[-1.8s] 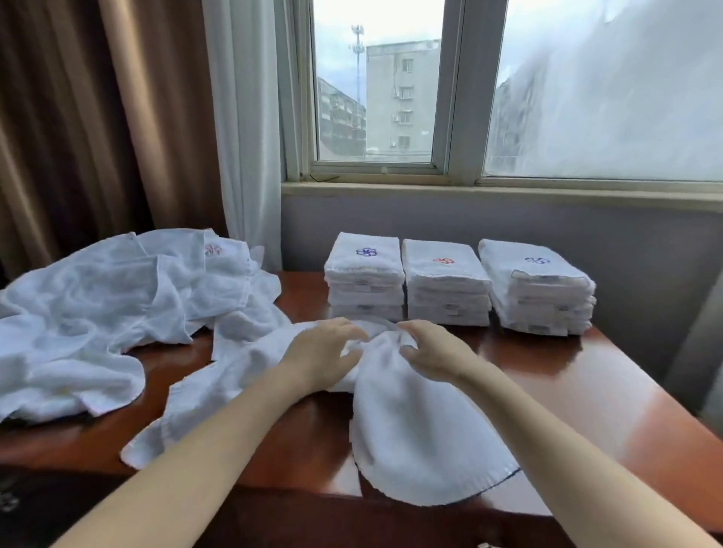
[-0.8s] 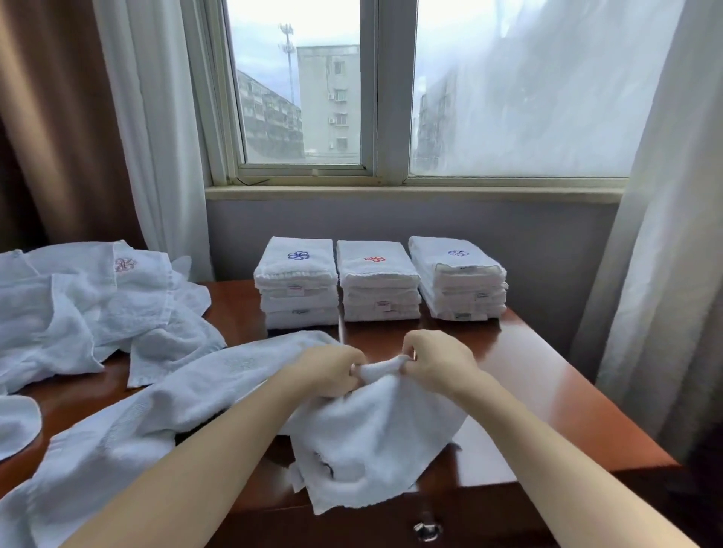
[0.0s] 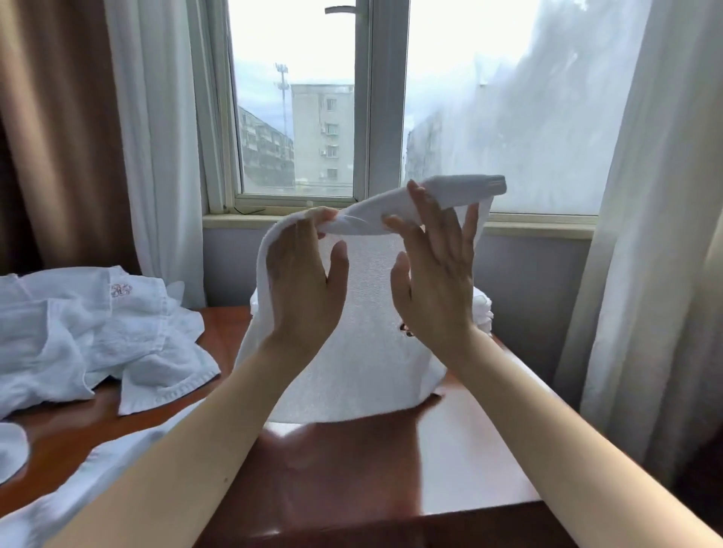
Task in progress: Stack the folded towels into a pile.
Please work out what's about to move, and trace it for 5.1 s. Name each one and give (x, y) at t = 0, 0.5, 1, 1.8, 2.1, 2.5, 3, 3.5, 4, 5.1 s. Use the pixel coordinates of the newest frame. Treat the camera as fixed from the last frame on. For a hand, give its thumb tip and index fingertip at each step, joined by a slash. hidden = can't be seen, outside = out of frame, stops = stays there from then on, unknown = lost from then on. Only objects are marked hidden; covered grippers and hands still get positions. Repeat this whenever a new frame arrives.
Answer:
white towel with red flower emblem: (345, 362) (313, 387) (312, 396) (327, 421) (323, 428) (338, 395) (353, 302) (321, 392) (365, 398) (382, 386)
left hand: (340, 238)/(326, 213) (395, 386)/(395, 376) (395, 389)/(398, 374) (327, 373)/(341, 373) (326, 381)/(325, 385) (321, 306)/(318, 305) (323, 275)/(331, 269) (398, 388)/(404, 391) (463, 423)/(460, 405) (213, 416)/(215, 397)
right hand: (417, 251)/(392, 218) (437, 360)/(422, 338) (425, 388)/(421, 368) (419, 377)/(417, 378) (429, 374)/(424, 380) (429, 317)/(426, 318) (452, 266)/(451, 261) (498, 391)/(489, 397) (500, 411)/(482, 397) (262, 389)/(245, 375)

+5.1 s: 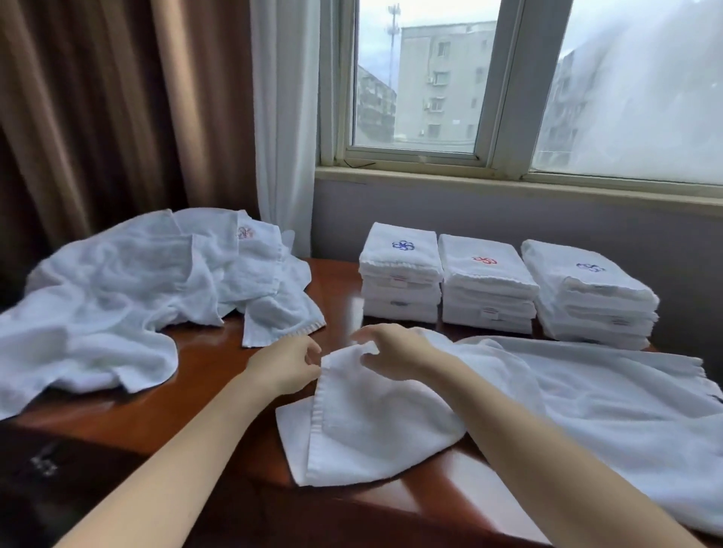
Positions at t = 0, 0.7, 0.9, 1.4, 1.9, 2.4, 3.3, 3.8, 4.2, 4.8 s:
white towel with red flower emblem: (497, 379) (500, 369) (474, 409) (483, 392) (487, 400) (502, 405) (478, 399) (474, 391) (474, 396) (463, 393)
left hand: (319, 369)/(321, 350) (315, 281)/(313, 286) (304, 235)/(302, 224) (295, 314)/(293, 317) (307, 393)/(286, 400) (315, 378)/(319, 385) (278, 379)/(257, 363) (273, 382)/(284, 345) (326, 396)/(317, 364) (328, 367)/(321, 354)
right hand: (366, 353)/(349, 335) (376, 283)/(373, 281) (355, 275)/(357, 276) (334, 329)/(315, 323) (341, 370)/(364, 395) (343, 367)/(334, 354) (336, 348)/(334, 331) (344, 372)/(335, 352) (360, 374)/(356, 381) (370, 371)/(367, 382)

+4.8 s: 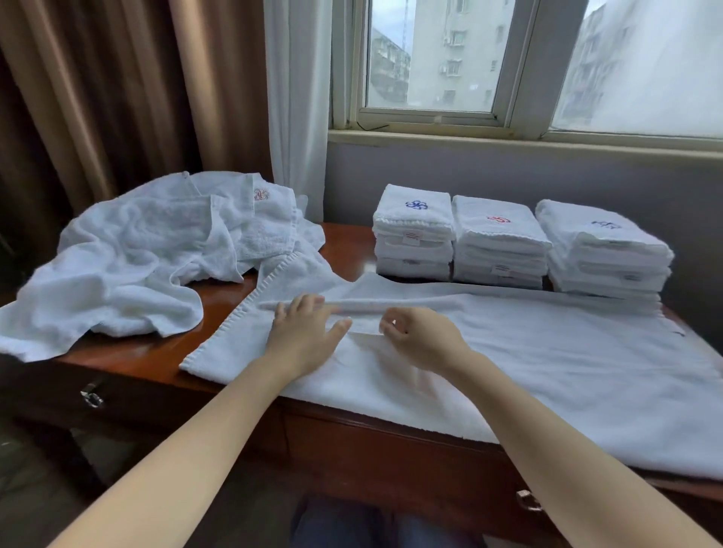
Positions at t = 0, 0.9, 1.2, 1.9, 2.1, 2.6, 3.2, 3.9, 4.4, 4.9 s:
white towel with red flower emblem: (474, 345) (451, 358) (479, 376) (452, 351) (449, 358) (449, 358) (461, 369) (464, 374) (439, 383) (435, 356)
left hand: (346, 316)/(339, 306) (429, 334)/(419, 332) (492, 341)/(489, 334) (572, 358)/(572, 342) (582, 369)/(582, 344) (590, 360)/(572, 342) (524, 310)/(526, 307) (554, 316)/(530, 301) (610, 451)/(571, 422) (566, 401)/(565, 369)
right hand: (386, 319)/(383, 330) (500, 344)/(511, 350) (559, 345)/(558, 363) (652, 356)/(645, 353) (603, 368)/(605, 345) (630, 349)/(637, 352) (605, 319)/(582, 305) (669, 314)/(653, 304) (699, 454)/(709, 450) (637, 409)/(630, 382)

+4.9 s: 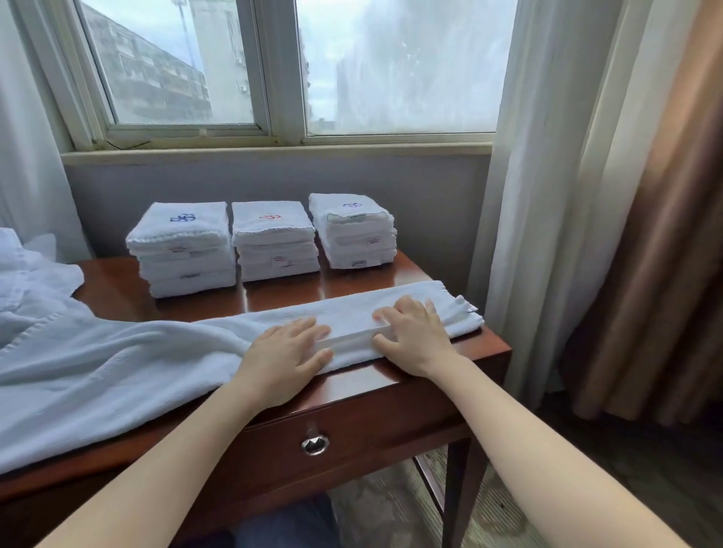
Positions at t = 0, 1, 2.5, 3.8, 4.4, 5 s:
white towel with red flower emblem: (215, 356) (255, 332) (162, 351) (227, 323) (234, 312) (234, 312)
left hand: (328, 348)/(329, 323) (261, 314)/(264, 307) (22, 366)/(15, 373) (107, 402)/(130, 375) (119, 340)/(127, 356) (208, 342)/(207, 314)
right hand: (377, 333)/(375, 315) (305, 302)/(298, 296) (49, 300)/(53, 298) (173, 381)/(157, 372) (213, 322)/(200, 326) (221, 335)/(222, 310)

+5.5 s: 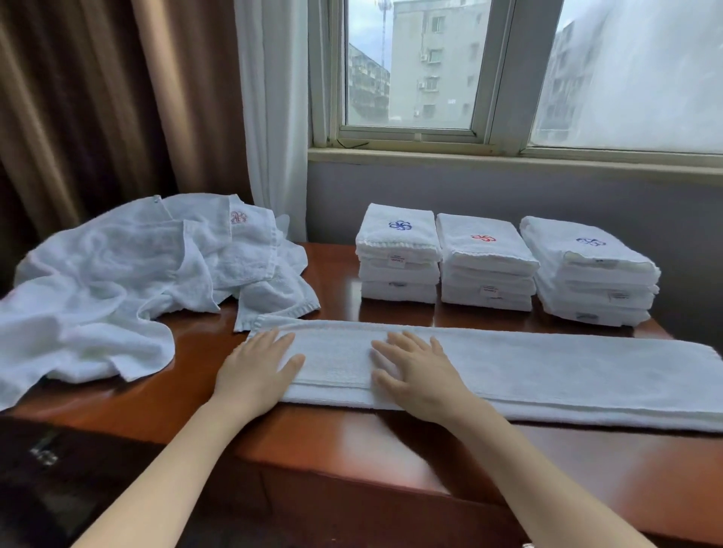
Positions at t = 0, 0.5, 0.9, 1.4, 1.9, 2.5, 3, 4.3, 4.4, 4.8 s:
white towel with red flower emblem: (474, 371) (451, 363) (471, 365) (549, 371) (555, 380) (516, 377) (516, 377) (427, 372) (424, 364) (404, 363)
left hand: (300, 352)/(292, 328) (267, 351)/(247, 349) (313, 294)/(292, 247) (516, 276)/(514, 281) (486, 346)/(488, 320) (450, 357)/(433, 318) (380, 354)/(371, 317) (558, 348)/(559, 335) (549, 302)/(560, 321) (437, 240)/(437, 256)
right hand: (375, 365)/(373, 337) (336, 364)/(334, 336) (355, 328)/(354, 307) (521, 280)/(480, 295) (524, 361)/(528, 308) (474, 360)/(468, 326) (405, 357)/(406, 324) (570, 341)/(588, 294) (553, 324)/(572, 274) (443, 253)/(436, 235)

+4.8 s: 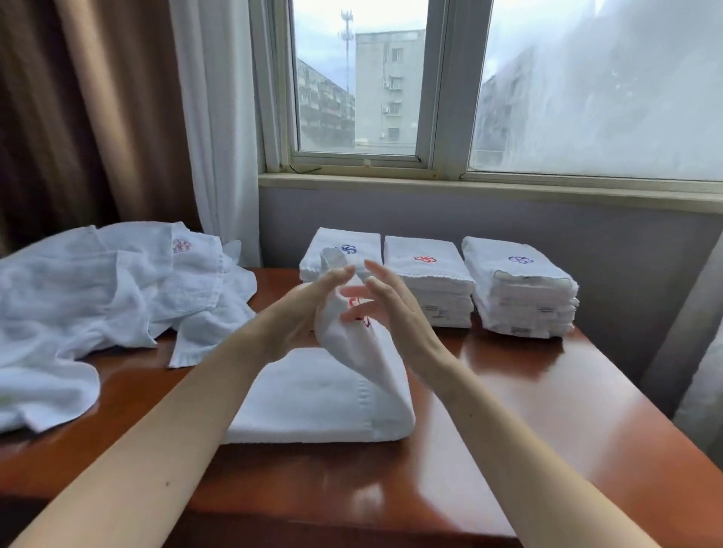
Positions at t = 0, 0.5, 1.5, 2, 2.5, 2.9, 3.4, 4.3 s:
white towel with red flower emblem: (333, 390) (285, 396) (302, 397) (335, 411) (375, 411) (371, 412) (364, 353) (337, 200)
left hand: (357, 268)/(366, 282) (231, 365)/(228, 362) (271, 362)/(276, 339) (319, 390)/(288, 387) (322, 427)/(335, 373) (316, 434)/(339, 380) (304, 372)/(325, 305) (301, 213)/(307, 170)
right hand: (366, 280)/(363, 261) (313, 352)/(300, 326) (311, 363)/(305, 343) (371, 367)/(370, 334) (413, 401)/(418, 358) (422, 420)/(402, 375) (425, 393)/(407, 313) (376, 222)/(369, 173)

